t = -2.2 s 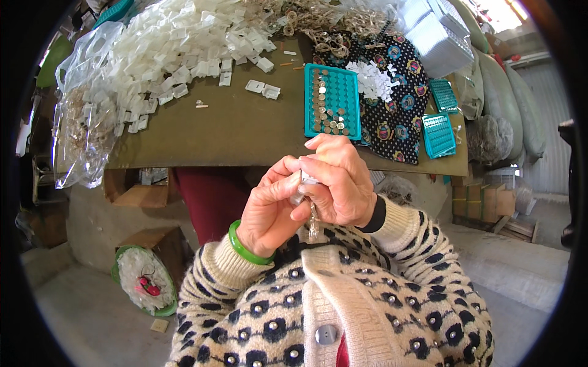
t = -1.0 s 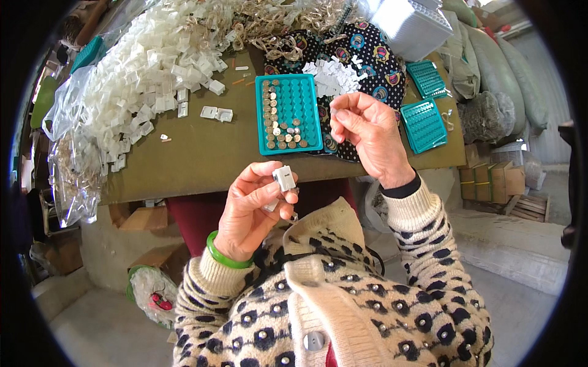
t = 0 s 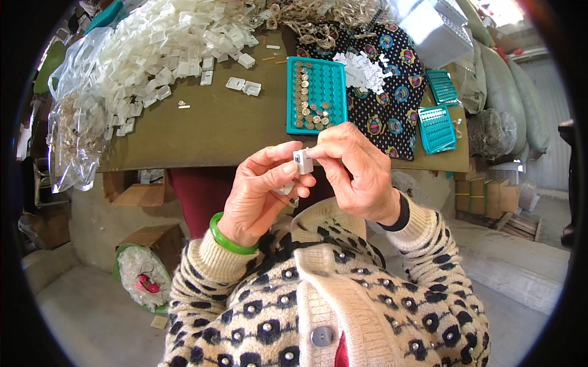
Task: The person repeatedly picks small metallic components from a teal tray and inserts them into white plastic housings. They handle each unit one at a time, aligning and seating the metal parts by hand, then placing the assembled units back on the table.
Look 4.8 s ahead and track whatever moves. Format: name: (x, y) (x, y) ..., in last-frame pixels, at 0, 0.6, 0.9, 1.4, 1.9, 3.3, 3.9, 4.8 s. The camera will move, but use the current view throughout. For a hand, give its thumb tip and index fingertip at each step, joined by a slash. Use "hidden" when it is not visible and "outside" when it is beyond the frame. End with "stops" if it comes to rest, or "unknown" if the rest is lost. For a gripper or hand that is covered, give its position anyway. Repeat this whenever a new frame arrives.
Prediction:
white plastic housing with wire: (302, 161) (294, 163) (294, 164) (300, 162) (269, 169) (278, 167) (246, 166) (242, 158)
coiled wire with small circuit board: hidden hidden hidden hidden hidden (303, 25) (290, 50) (281, 130)
tangled copper wire coils: hidden hidden hidden hidden hidden (311, 60) (279, 68) (279, 65)
left hand: (287, 165)/(295, 145) (281, 165)/(289, 147) (284, 164)/(290, 150) (289, 165)/(291, 151) (274, 138)/(279, 135) (278, 136)/(287, 125) (246, 126)/(256, 111) (273, 137)/(272, 127)
right hand: (320, 155)/(319, 151) (310, 159)/(303, 161) (310, 161)/(307, 154) (314, 158)/(316, 157) (327, 33)/(336, 32) (317, 13)/(323, 15) (291, 34)/(286, 25) (300, 132)/(295, 124)

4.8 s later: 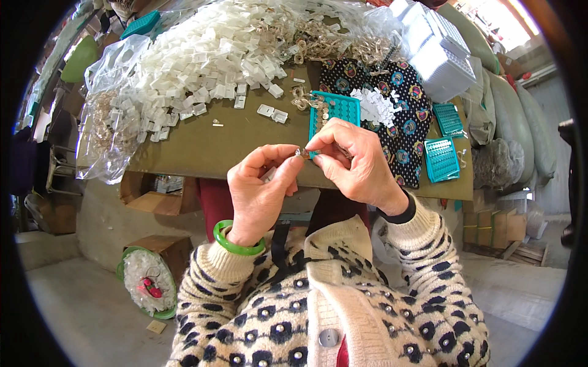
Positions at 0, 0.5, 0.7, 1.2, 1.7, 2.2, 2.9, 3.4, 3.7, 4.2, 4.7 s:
white plastic housing with wire: (269, 174) (281, 195) (287, 203) (282, 201) (260, 178) (254, 166) (266, 177) (273, 177) (271, 176) (269, 178) (262, 179)
white hinged plastic housing: (272, 114) (272, 114) (272, 114) (272, 114) (267, 112) (266, 136) (287, 148) (298, 154) (296, 152) (289, 156) (283, 155)
coiled wire with small circuit board: (304, 153) (311, 171) (309, 174) (306, 174) (283, 177) (292, 171) (333, 203) (346, 206) (343, 203) (333, 209) (316, 208)
left hand: (297, 159)/(296, 150) (302, 174)/(303, 171) (295, 172)/(298, 170) (290, 170)/(295, 171) (262, 145)/(268, 144) (275, 151)/(271, 136) (287, 171)/(285, 145) (302, 178)/(292, 157) (302, 174)/(292, 158) (302, 175)/(291, 167) (296, 174)/(283, 165)
right hand: (320, 156)/(316, 150) (326, 168)/(327, 168) (325, 174)/(329, 172) (311, 175)/(309, 163) (280, 119)/(280, 110) (286, 131)/(288, 128) (312, 159)/(311, 155) (323, 159)/(321, 160) (325, 156)/(323, 158) (314, 159)/(313, 162) (305, 170)/(306, 162)

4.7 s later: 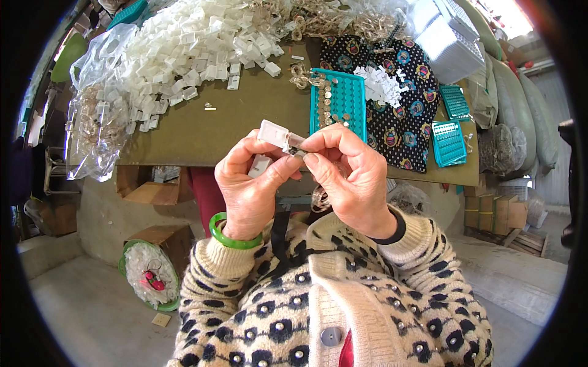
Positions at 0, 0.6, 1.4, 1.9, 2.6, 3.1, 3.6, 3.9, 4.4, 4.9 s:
white plastic housing with wire: (259, 166) (267, 164) (277, 177) (275, 187) (285, 189) (291, 171) (281, 158) (287, 162) (294, 175) (295, 176)
white hinged plastic housing: (282, 139) (286, 137) (286, 142) (283, 149) (291, 159) (307, 140) (306, 132) (316, 136) (326, 151) (317, 148)
coiled wire with small circuit board: (321, 197) (296, 145) (302, 173) (305, 190) (309, 187) (312, 185) (313, 182) (324, 188) (325, 203) (319, 202)
silver button cell: hidden hidden hidden hidden hidden hidden (325, 137) (318, 145) (318, 152) (318, 159)
left hand: (297, 160)/(283, 150) (294, 149)/(284, 141) (282, 150)/(281, 142) (282, 160)/(287, 148) (295, 173)/(295, 161) (309, 157)/(311, 135) (314, 154)/(309, 132) (320, 159)/(316, 139) (326, 172)/(324, 155) (316, 159)/(315, 154)
right hand: (307, 155)/(309, 147) (316, 155)/(312, 147) (314, 164)/(315, 162) (335, 151)/(333, 142) (350, 113)/(352, 112) (338, 119)/(339, 116) (333, 138)/(338, 133) (331, 161)/(329, 143) (334, 176)/(332, 162) (343, 130)/(345, 125)

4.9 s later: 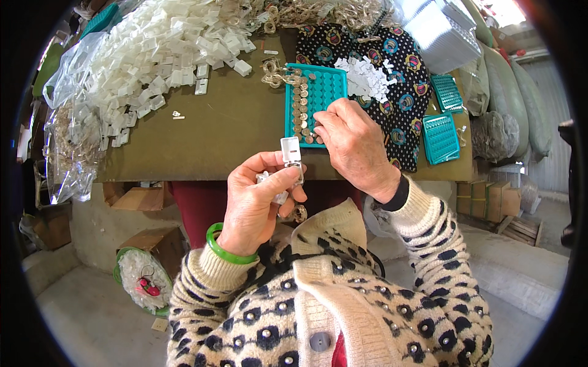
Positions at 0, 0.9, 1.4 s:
white hinged plastic housing: (292, 158) (286, 143) (295, 155)
coiled wire with small circuit board: (299, 214) (301, 194) (303, 211)
silver button cell: hidden (294, 156) (294, 171)
left hand: (293, 168)/(292, 161) (283, 170)/(284, 143) (290, 184)/(290, 157)
right hand: (324, 130)/(325, 126) (303, 162)/(305, 148) (306, 174)/(307, 167)

